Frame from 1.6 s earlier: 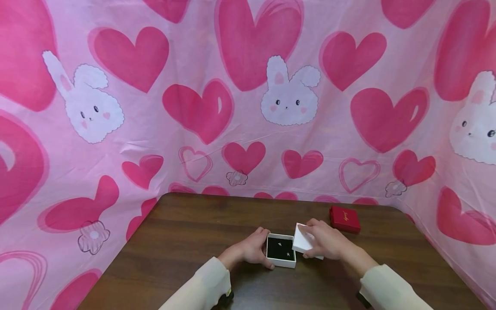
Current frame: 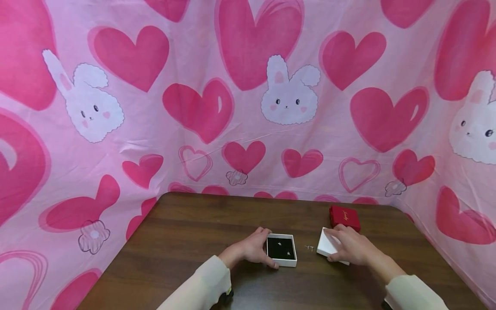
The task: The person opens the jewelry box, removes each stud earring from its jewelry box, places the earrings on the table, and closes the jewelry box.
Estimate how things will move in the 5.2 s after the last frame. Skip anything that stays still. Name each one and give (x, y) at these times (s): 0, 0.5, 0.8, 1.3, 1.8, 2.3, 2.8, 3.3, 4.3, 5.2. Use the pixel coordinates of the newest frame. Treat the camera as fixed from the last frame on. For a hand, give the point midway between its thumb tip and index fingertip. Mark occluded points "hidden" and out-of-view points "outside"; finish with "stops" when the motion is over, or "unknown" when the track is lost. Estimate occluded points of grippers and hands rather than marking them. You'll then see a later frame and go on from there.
right hand: (328, 248) (331, 249) (332, 249) (333, 249) (330, 247) (320, 250) (307, 247) (296, 246) (289, 256) (289, 257)

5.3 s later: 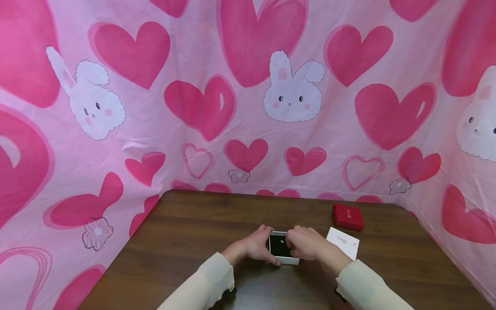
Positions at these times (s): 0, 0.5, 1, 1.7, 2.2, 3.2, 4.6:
right hand: (291, 255) (291, 256) (290, 257) (290, 255) (290, 255) (298, 249) (297, 238)

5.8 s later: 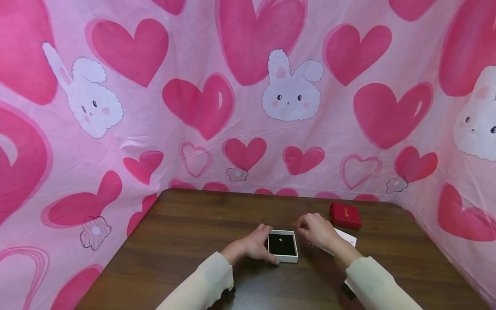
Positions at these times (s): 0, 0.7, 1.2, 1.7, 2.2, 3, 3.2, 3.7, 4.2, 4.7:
small silver stud earring: (298, 229) (303, 237) (303, 243) (303, 244) hidden hidden hidden hidden hidden hidden
right hand: (299, 232) (305, 241) (304, 247) (305, 249) (306, 248) (299, 245) (296, 244) (289, 244) (283, 244) (281, 244)

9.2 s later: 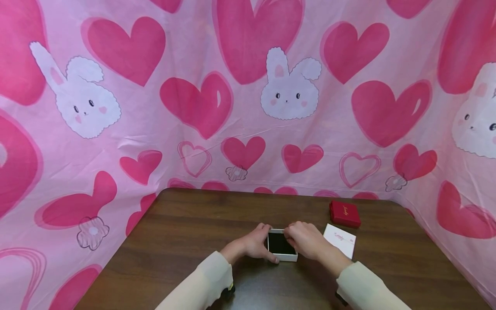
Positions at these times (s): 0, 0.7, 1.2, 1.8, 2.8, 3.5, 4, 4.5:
right hand: (286, 246) (288, 251) (289, 252) (289, 253) (289, 256) (292, 249) (296, 248) (297, 248)

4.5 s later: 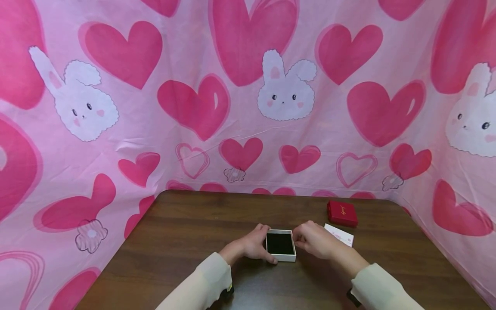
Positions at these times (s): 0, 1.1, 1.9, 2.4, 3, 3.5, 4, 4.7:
right hand: (295, 248) (307, 252) (312, 248) (319, 245) (327, 247) stops

